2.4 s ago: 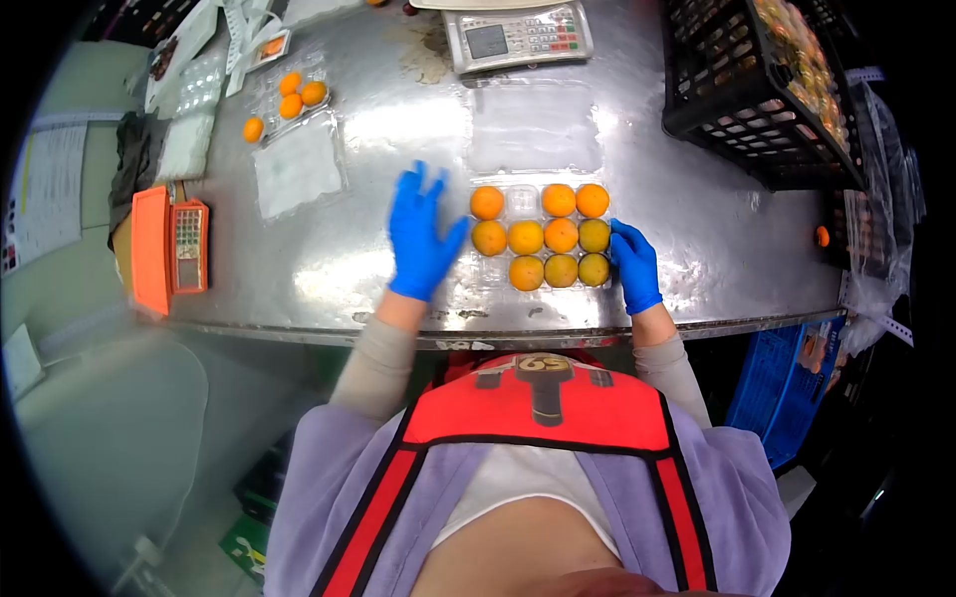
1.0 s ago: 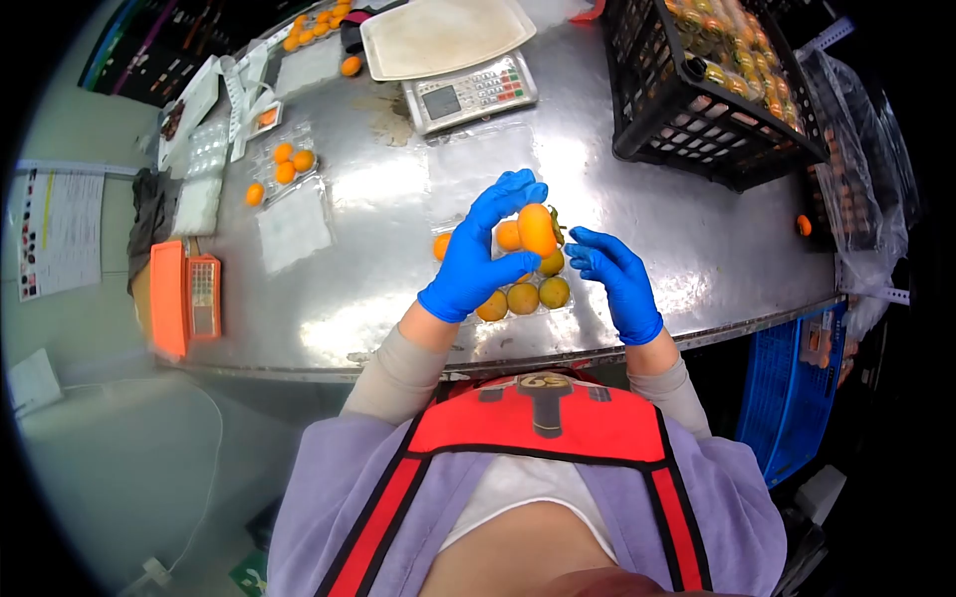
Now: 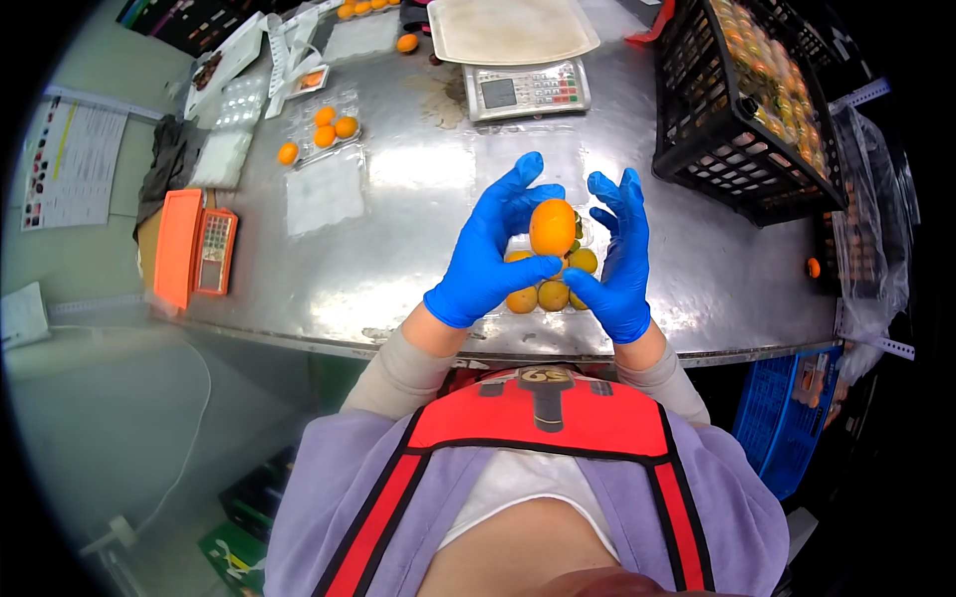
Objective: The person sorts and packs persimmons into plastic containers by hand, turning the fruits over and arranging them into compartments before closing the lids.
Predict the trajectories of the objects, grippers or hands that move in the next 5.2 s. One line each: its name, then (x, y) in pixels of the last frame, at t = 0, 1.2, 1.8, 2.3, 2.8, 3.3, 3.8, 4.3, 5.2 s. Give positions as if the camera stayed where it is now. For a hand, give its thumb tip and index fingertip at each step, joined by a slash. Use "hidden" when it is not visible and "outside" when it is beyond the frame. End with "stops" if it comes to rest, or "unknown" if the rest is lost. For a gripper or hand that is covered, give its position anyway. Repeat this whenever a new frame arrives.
orange persimmon: (553, 227) (430, 260) stops
yellow-orange persimmon: (521, 298) (521, 298) (521, 298) (523, 296) (533, 266) (508, 268) (495, 260) (518, 286) (520, 297)
left hand: (561, 267)/(539, 171) (439, 272)/(417, 231) (518, 313)/(522, 283) (521, 306)/(520, 279) (536, 298)/(526, 246) (516, 298)/(499, 243) (508, 293)/(487, 228) (525, 304)/(523, 266) (511, 283)/(508, 246)
right hand: (563, 269)/(620, 180) (596, 260)/(600, 235) (601, 270)/(608, 246) (604, 274)/(609, 249) (565, 281)/(546, 247) (523, 278)/(515, 251) (536, 264)/(518, 238) (609, 248)/(611, 227) (606, 263)/(608, 246)

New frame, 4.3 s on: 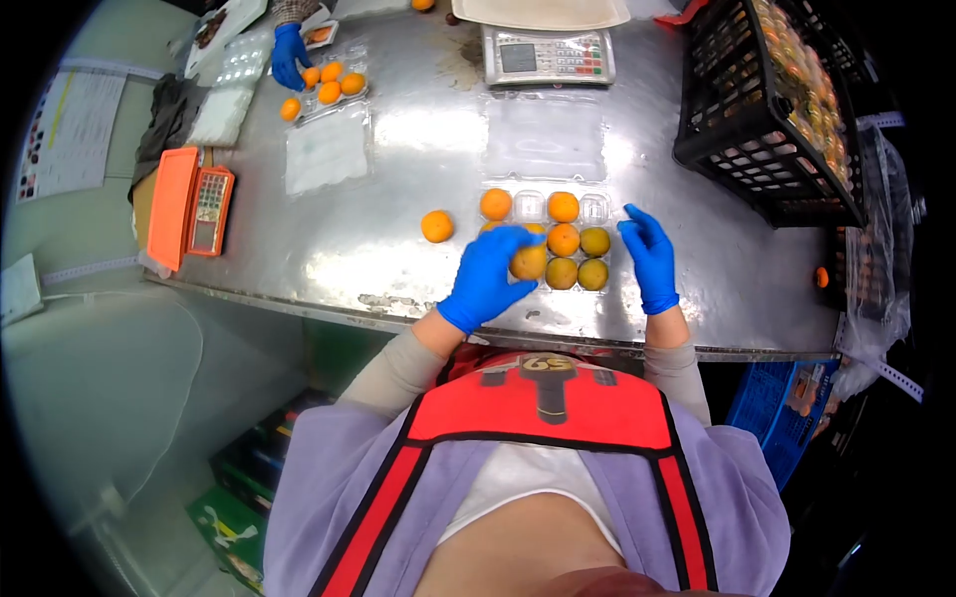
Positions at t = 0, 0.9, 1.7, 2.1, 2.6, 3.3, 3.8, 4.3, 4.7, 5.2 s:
orange persimmon: (496, 203) (496, 203) (496, 203) (500, 203) (506, 200) (405, 221) stops
orange persimmon: (563, 206) (563, 206) (563, 206) (563, 206) (563, 206) (560, 206) (559, 235) (536, 239) (535, 234) (510, 233)
left hand: (533, 281)/(535, 241) (520, 257)/(519, 218) (498, 242)/(494, 213) (504, 216)/(496, 185) (502, 220)/(495, 171) (413, 232)/(395, 200) (549, 279)/(528, 192) (538, 276)/(522, 195) (535, 268)/(520, 187) (517, 262)/(491, 177)
right hand: (625, 230)/(628, 208) (619, 245)/(622, 227) (623, 248)/(624, 230) (617, 244)/(618, 227) (613, 241)/(615, 221) (565, 219)/(559, 183) (582, 260)/(575, 183) (546, 277)/(570, 185) (528, 267)/(551, 192) (524, 265)/(557, 179)

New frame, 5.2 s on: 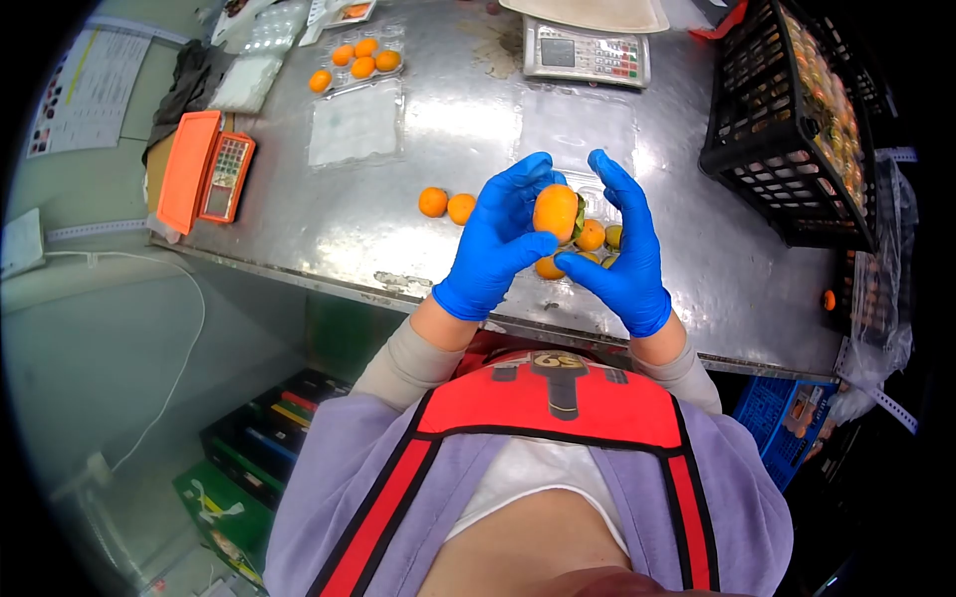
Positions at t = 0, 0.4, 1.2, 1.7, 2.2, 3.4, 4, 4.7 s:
orange persimmon: (557, 213) (571, 212) (591, 205) (582, 196) (587, 198) (597, 196) (578, 186) (585, 196)
left hand: (560, 244)/(538, 159) (571, 254)/(543, 161) (568, 207)/(581, 174) (578, 236)/(569, 156) (585, 238)/(575, 166) (582, 228)/(562, 138) (567, 200)/(574, 158) (574, 193)/(578, 175)
right hand: (563, 249)/(604, 167) (578, 242)/(591, 169) (582, 240)/(611, 177) (602, 241)/(631, 167) (601, 225)/(605, 163) (583, 224)/(634, 161) (583, 232)/(618, 165) (573, 226)/(595, 165)

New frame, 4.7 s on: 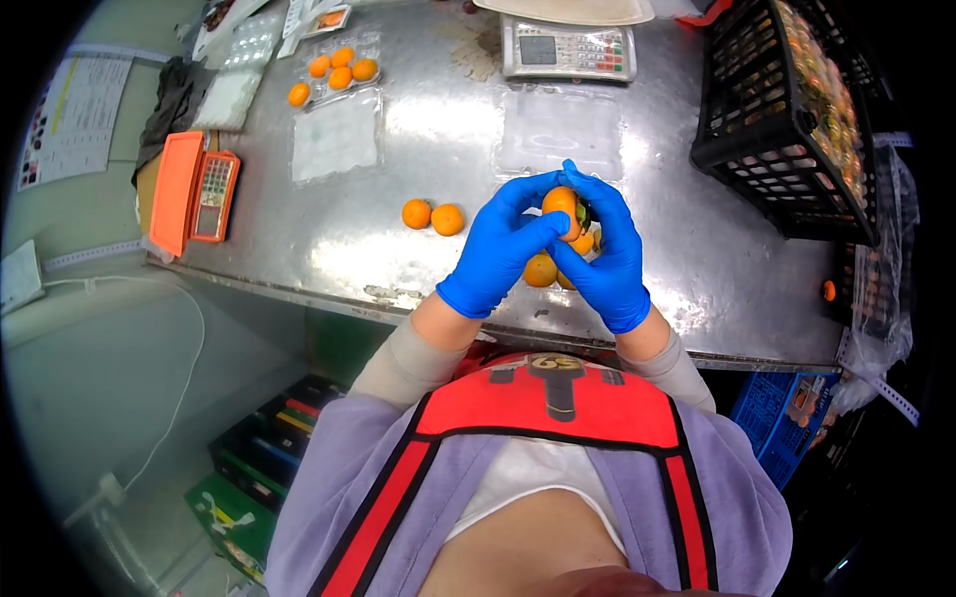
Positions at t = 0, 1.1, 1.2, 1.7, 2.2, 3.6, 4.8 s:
orange persimmon: (563, 212) (524, 186) (532, 191) (537, 197) (504, 155) (371, 45) (366, 50)
left hand: (551, 209)/(557, 187) (543, 207)/(525, 165) (547, 210)/(536, 179) (534, 240)/(527, 160) (519, 195)/(509, 146) (390, 51)/(363, 32) (522, 259)/(519, 198)
right hand: (553, 242)/(572, 178) (543, 232)/(567, 160) (529, 226)/(545, 164) (548, 217)/(546, 167) (584, 167)/(559, 151) (650, 170)/(640, 157) (590, 246)/(581, 215)

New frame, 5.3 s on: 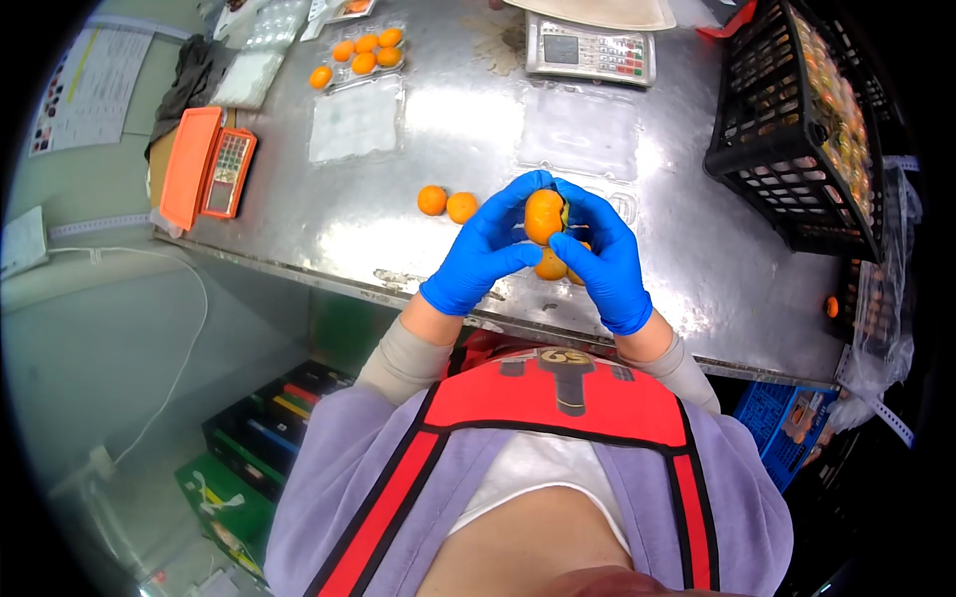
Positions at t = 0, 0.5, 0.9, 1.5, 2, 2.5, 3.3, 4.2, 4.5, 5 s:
orange persimmon: (545, 216) (550, 216) (576, 214) (573, 211) (487, 216) (440, 230) stops
orange persimmon: (588, 237) (588, 237) (588, 237) (588, 237) (588, 237) (588, 237) (594, 234) (705, 262) (680, 277) (671, 262)
left hand: (544, 254)/(540, 182) (542, 205)/(550, 189) (557, 203)/(575, 178) (578, 242)/(567, 165) (500, 234)/(488, 189) (460, 239)/(430, 212) (593, 252)/(598, 216) (646, 263)/(661, 231) (667, 310)/(677, 205) (658, 298)/(672, 202)
right hand: (554, 240)/(561, 190) (548, 242)/(565, 199) (572, 243)/(600, 199) (597, 234)/(612, 174) (655, 212)/(656, 188) (637, 244)/(646, 220) (650, 263)/(666, 234) (672, 279)/(722, 226) (654, 288)/(715, 242) (678, 298)/(714, 218)

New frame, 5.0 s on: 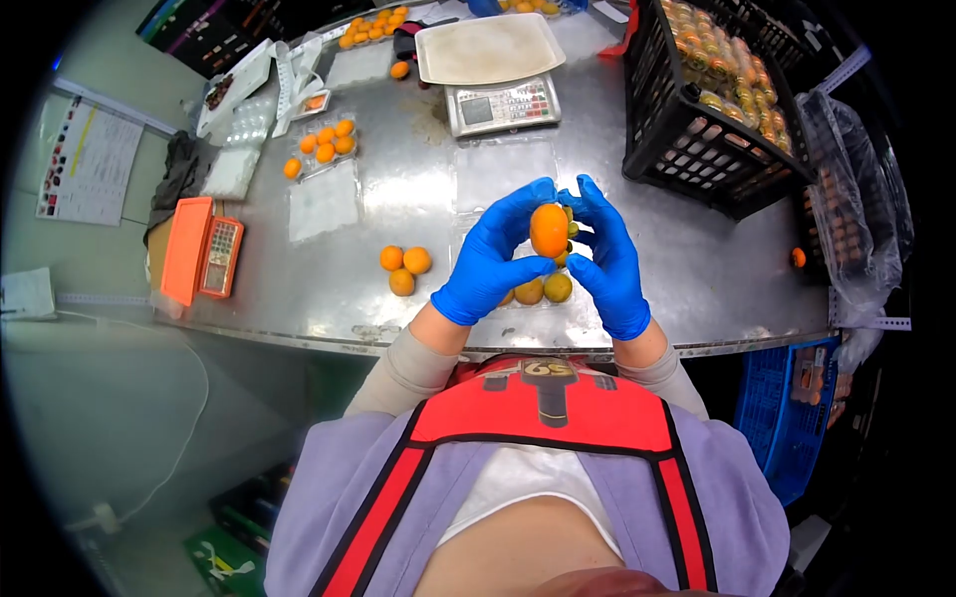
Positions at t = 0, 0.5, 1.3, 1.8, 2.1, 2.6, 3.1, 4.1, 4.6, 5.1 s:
yellow-orange persimmon: (506, 297) (506, 297) (506, 297) (506, 297) (535, 282) (535, 263) (537, 245) (528, 246) (520, 244) (528, 239)
orange persimmon: (550, 230) (525, 230) (431, 211) stops
clear plastic clamshell container: (509, 216) (509, 216) (509, 217) (538, 205) stops
left hand: (554, 265)/(541, 188) (538, 255)/(523, 206) (442, 222)/(427, 196) (506, 267)/(503, 235) (531, 294)/(536, 262) (530, 277)/(530, 248) (531, 267)/(522, 222) (527, 274)/(518, 215) (526, 267)/(518, 215) (521, 265)/(511, 201)
right hand: (569, 258)/(585, 189) (556, 223)/(542, 212) (577, 243)/(576, 243) (598, 236)/(598, 243) (600, 236)/(600, 244) (606, 243)/(607, 227) (537, 259)/(546, 224) (526, 267)/(540, 224) (522, 271)/(539, 220) (525, 258)/(550, 202)

